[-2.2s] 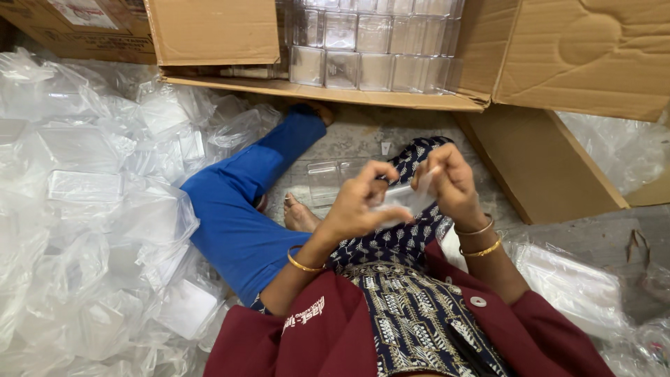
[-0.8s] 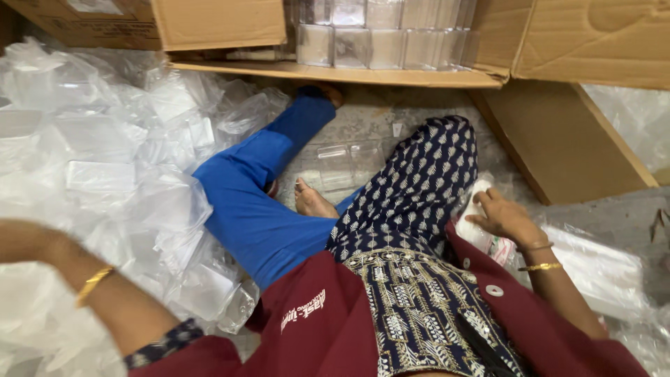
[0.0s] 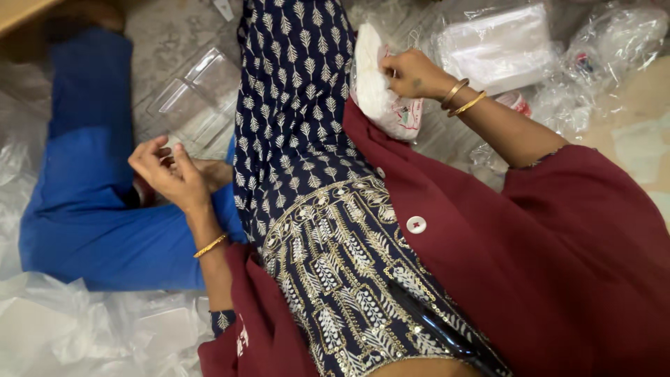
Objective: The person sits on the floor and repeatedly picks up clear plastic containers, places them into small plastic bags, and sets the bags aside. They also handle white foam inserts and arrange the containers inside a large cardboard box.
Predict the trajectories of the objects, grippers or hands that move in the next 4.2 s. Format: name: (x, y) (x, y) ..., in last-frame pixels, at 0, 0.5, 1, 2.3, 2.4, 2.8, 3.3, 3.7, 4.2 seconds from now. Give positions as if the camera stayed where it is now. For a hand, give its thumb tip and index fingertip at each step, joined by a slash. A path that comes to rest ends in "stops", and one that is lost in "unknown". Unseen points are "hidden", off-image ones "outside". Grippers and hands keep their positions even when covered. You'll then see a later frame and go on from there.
bunch of thin plastic bags: hidden hidden (407, 64) (339, 67) (338, 69) (344, 48) (335, 40) (422, 46) outside
left hand: (180, 147)/(166, 140) (200, 133)/(190, 124) (195, 138)/(186, 131) (314, 71)/(323, 64) (311, 72)/(321, 64) (338, 68)/(332, 44) (291, 49)/(300, 41) (276, 46)/(272, 28) (267, 91)/(251, 88)
right hand: (390, 83)/(391, 74) (380, 87)/(387, 65) (403, 74)/(398, 48) (357, 107)/(360, 76) (355, 100)/(354, 79) (350, 60)/(345, 54) (375, 7)/(364, 18) outside outside

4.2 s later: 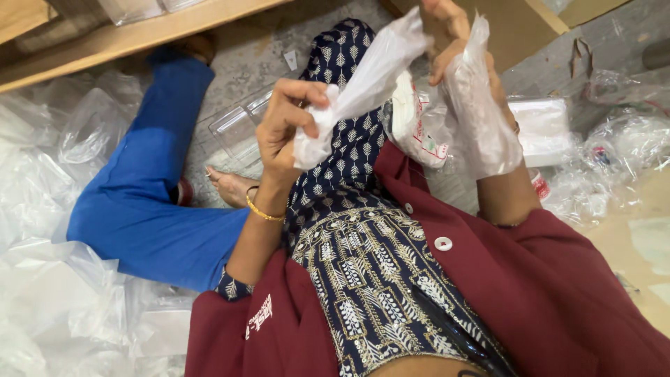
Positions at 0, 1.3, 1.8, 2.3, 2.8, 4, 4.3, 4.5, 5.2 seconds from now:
bunch of thin plastic bags: (393, 63) (337, 90) (331, 80) (331, 114) (331, 114) (246, 50) (290, 58) (312, 33) (309, 52)
left hand: (330, 134)/(319, 130) (320, 111)/(322, 98) (294, 128)/(252, 62) (330, 109)/(300, 61) (297, 83)/(313, 79) (252, 107)/(249, 92) (278, 110)/(275, 96) (278, 116)/(277, 102) (238, 66)/(195, 50)
right hand: (456, 30)/(431, 66) (354, 106)/(351, 109) (356, 60)/(354, 64) (327, 79)/(327, 77) (332, 70)/(343, 82) (372, 38)/(339, 12) (327, 56)/(300, 35) (329, 41)/(323, 10) (326, 62)/(325, 64)

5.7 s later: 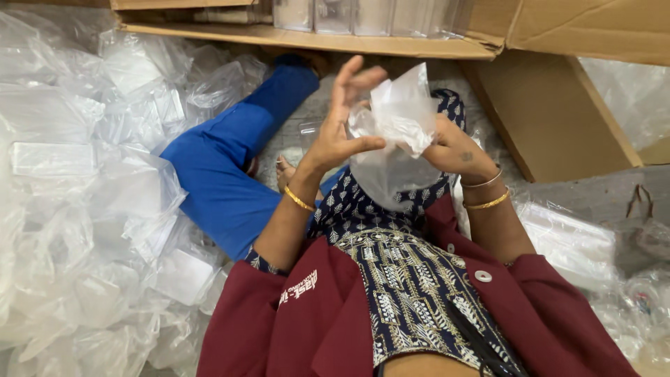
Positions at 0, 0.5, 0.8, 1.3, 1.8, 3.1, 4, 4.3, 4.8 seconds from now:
bunch of thin plastic bags: (398, 131) (399, 134) (397, 135) (347, 127) (354, 150) (413, 130) (416, 128) (412, 133) (414, 135)
left hand: (379, 146)/(355, 68) (380, 141)/(378, 88) (372, 136)/(372, 126) (346, 127)/(339, 142) (334, 134)/(328, 142) (370, 133)/(362, 134) (378, 133)/(370, 134) (375, 132)/(366, 146) (390, 149)/(382, 143)
right hand: (405, 142)/(395, 134) (400, 147)/(391, 119) (400, 137)/(394, 125) (359, 127)/(347, 116) (358, 136)/(356, 124) (398, 123)/(413, 121) (399, 126)/(425, 112) (398, 124)/(405, 128) (406, 127)/(405, 131)

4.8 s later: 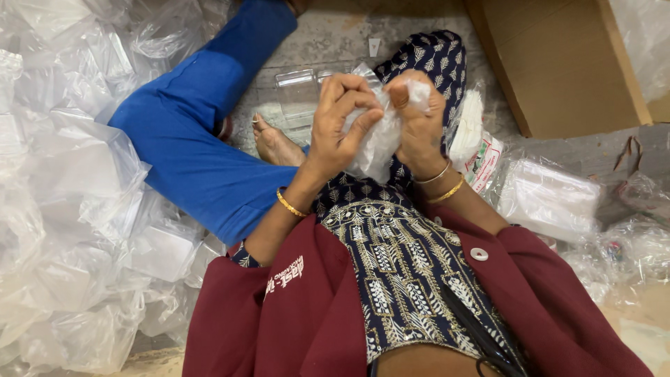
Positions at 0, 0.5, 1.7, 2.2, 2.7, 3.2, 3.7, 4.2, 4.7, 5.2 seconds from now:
clear plastic container: (296, 94) (296, 94) (296, 94) (296, 94) (296, 94) (296, 94) (296, 94) (296, 94) (296, 94) (377, 101)
bunch of thin plastic bags: (406, 99) (399, 120) (396, 108) (390, 113) (388, 113) (393, 111) (389, 114) (350, 108) (344, 101) (405, 92)
thin clear plastic bag: (377, 138) (371, 153) (367, 137) (364, 144) (359, 139) (353, 143) (351, 142) (331, 130) (313, 126) (369, 109)
left hand: (381, 117)/(372, 109) (353, 126)/(356, 134) (346, 110)/(346, 97) (357, 113)/(355, 124) (327, 110)/(335, 116) (320, 109)/(315, 123) (320, 105)/(323, 112) (294, 108)/(287, 99) (280, 103)/(274, 93) (336, 68)/(338, 75)
right hand: (398, 89)/(396, 92) (398, 105)/(393, 114) (404, 92)/(392, 93) (383, 105)/(383, 106) (389, 97)/(369, 102) (378, 109)/(383, 104) (385, 98)/(375, 108) (346, 101)/(348, 97) (318, 106)/(324, 98) (402, 91)/(401, 71)

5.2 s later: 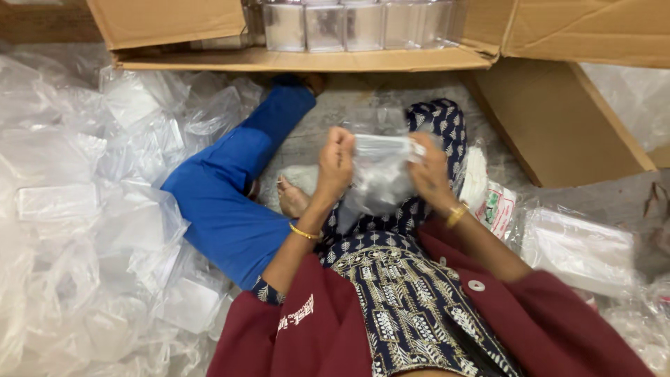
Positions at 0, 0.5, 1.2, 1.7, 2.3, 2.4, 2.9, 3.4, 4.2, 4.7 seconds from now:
clear plastic container: (379, 168) (441, 176) (202, 95) hidden hidden hidden hidden hidden hidden hidden
bunch of thin plastic bags: (410, 157) (467, 178) (457, 124) (409, 132) (428, 155) (448, 149) (500, 254) (435, 168) (426, 168) (429, 178)
thin clear plastic bag: (379, 173) (437, 177) (207, 90) hidden hidden hidden hidden hidden hidden hidden
thin clear plastic bag: hidden hidden (379, 195) (332, 171) (332, 171) (325, 175) (366, 131) (387, 150) (360, 129) (366, 137)
left hand: (348, 141)/(351, 146) (413, 147)/(413, 155) (141, 98)/(151, 107) (217, 123)/(155, 113) (363, 174)/(341, 137) (364, 192)/(349, 163) (351, 153)/(359, 148) (387, 186)/(391, 186) (397, 159)/(394, 151) (383, 159)/(384, 161)
right hand: (407, 157)/(405, 140) (455, 168)/(451, 162) (479, 128)/(481, 107) (437, 127)/(434, 119) (484, 116)/(468, 122) (510, 114)/(495, 125) (548, 282)/(551, 252) (418, 158)/(414, 125) (406, 150)/(409, 149) (413, 155)/(417, 154)

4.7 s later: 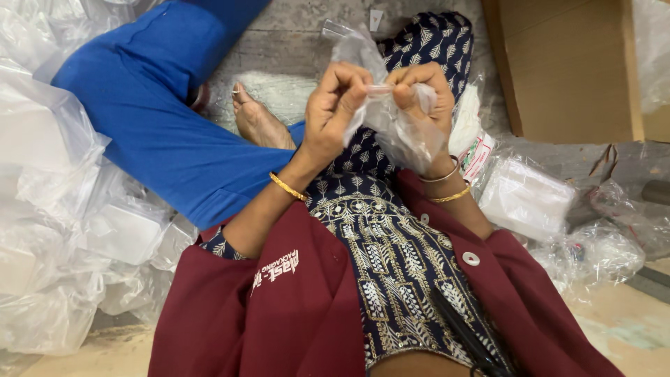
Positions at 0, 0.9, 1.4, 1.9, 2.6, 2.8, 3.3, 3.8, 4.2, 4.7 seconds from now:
clear plastic container: (341, 41) (341, 41) (341, 41) (341, 41) (341, 41) (341, 41) (341, 41) (410, 90) (402, 86) hidden
bunch of thin plastic bags: (410, 124) (406, 117) (407, 131) (418, 120) (457, 125) (433, 119) (370, 99) (441, 144) (415, 138) (429, 80)
thin clear plastic bag: (368, 94) (352, 137) (349, 127) (348, 113) (333, 108) (342, 98) (326, 53) (404, 70) (402, 75) hidden
left hand: (361, 90)/(362, 91) (387, 105)/(388, 104) (380, 92)/(378, 92) (378, 97)/(381, 103) (325, 96)/(313, 89) (314, 80)/(313, 61) (301, 30)/(304, 21) (384, 61)/(391, 55) (349, 78)/(360, 86) unknown
right hand: (398, 91)/(402, 90) (394, 89)/(402, 94) (406, 85)/(395, 94) (403, 95)/(404, 95) (431, 71)/(420, 87) (398, 82)/(400, 87) (355, 51)/(360, 48) (453, 83)/(444, 76) (395, 56)/(393, 45) (434, 10)/(434, 15)

